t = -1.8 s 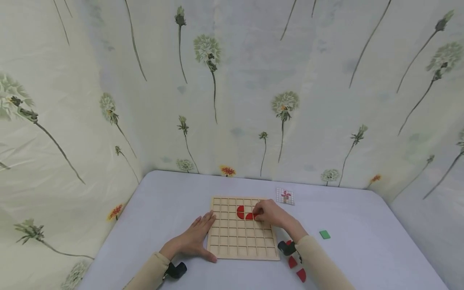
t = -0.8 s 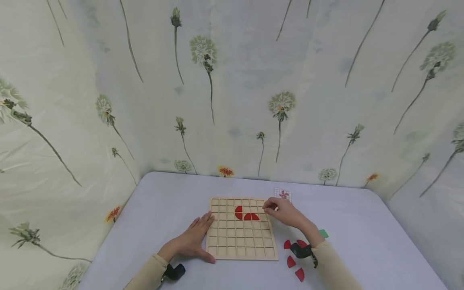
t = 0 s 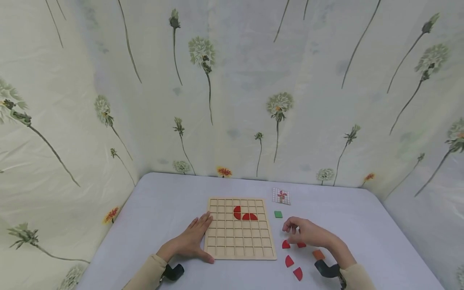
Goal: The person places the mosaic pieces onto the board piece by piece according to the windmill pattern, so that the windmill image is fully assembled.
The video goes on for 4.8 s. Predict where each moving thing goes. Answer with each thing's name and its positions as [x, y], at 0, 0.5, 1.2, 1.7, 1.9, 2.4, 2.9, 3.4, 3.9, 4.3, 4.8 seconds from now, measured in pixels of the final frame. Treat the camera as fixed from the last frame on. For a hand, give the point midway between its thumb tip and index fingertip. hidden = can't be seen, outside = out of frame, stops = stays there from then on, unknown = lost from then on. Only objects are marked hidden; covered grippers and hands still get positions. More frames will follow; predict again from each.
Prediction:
red quarter-circle mosaic piece: [286, 245] [285, 244] [282, 237] [269, 220] [262, 217] [248, 218] [237, 222] [232, 226] stops
right hand: [291, 232] [291, 241] [289, 233] [277, 218] [270, 216] [256, 216] [244, 219] [239, 220] stops

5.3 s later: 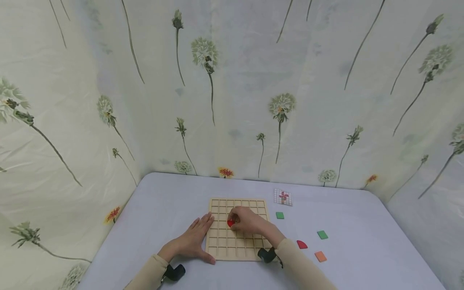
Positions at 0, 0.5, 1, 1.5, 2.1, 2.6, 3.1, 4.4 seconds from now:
red quarter-circle mosaic piece: [302, 244] [302, 244] [302, 244] [302, 244] [302, 244] [302, 244] [299, 243] [297, 228]
right hand: [238, 221] [239, 221] [240, 221] [252, 217] [287, 227] [307, 239] [303, 241] [306, 205]

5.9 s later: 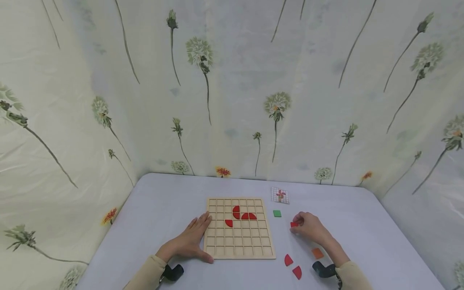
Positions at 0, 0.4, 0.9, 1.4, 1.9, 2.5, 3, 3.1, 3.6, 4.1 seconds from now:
red quarter-circle mosaic piece: [294, 224] [293, 224] [276, 217] [250, 219] [238, 225] stops
right hand: [299, 224] [298, 222] [282, 216] [256, 218] [245, 224] [244, 225] [244, 221] [244, 221] [244, 221] [252, 220]

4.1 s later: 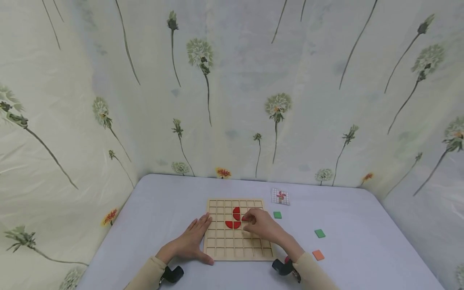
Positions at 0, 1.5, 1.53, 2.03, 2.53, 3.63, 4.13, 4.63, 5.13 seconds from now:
red quarter-circle mosaic piece: [287, 259] [288, 259] [288, 259] [288, 241] [289, 228] [289, 227] stops
right hand: [253, 221] [293, 256] [293, 255] [293, 239] [294, 227] [294, 221] stops

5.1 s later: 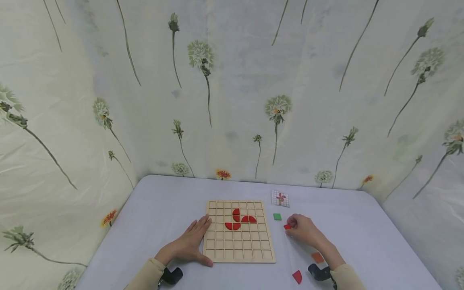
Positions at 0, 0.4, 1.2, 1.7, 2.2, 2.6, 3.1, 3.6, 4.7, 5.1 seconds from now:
red quarter-circle mosaic piece: [287, 226] [287, 224] [268, 223] [247, 229] [244, 232] stops
right hand: [294, 224] [293, 223] [274, 222] [255, 227] [251, 229] [251, 230] [251, 232] [252, 231] [268, 233] [267, 232]

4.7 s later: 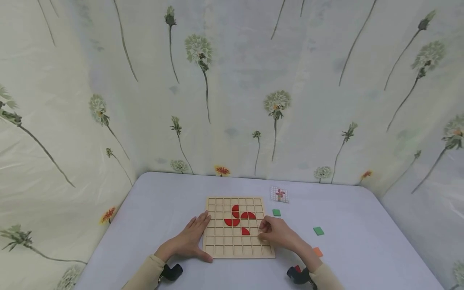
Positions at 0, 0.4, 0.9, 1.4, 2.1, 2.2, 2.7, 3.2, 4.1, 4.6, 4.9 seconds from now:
red quarter-circle mosaic piece: [245, 231] [245, 231] [245, 231] [245, 231] [246, 222] stops
right hand: [267, 229] [267, 228] [254, 230] [251, 229] [253, 220] [252, 219] [251, 220] [251, 220] [275, 219] [294, 245] [299, 263]

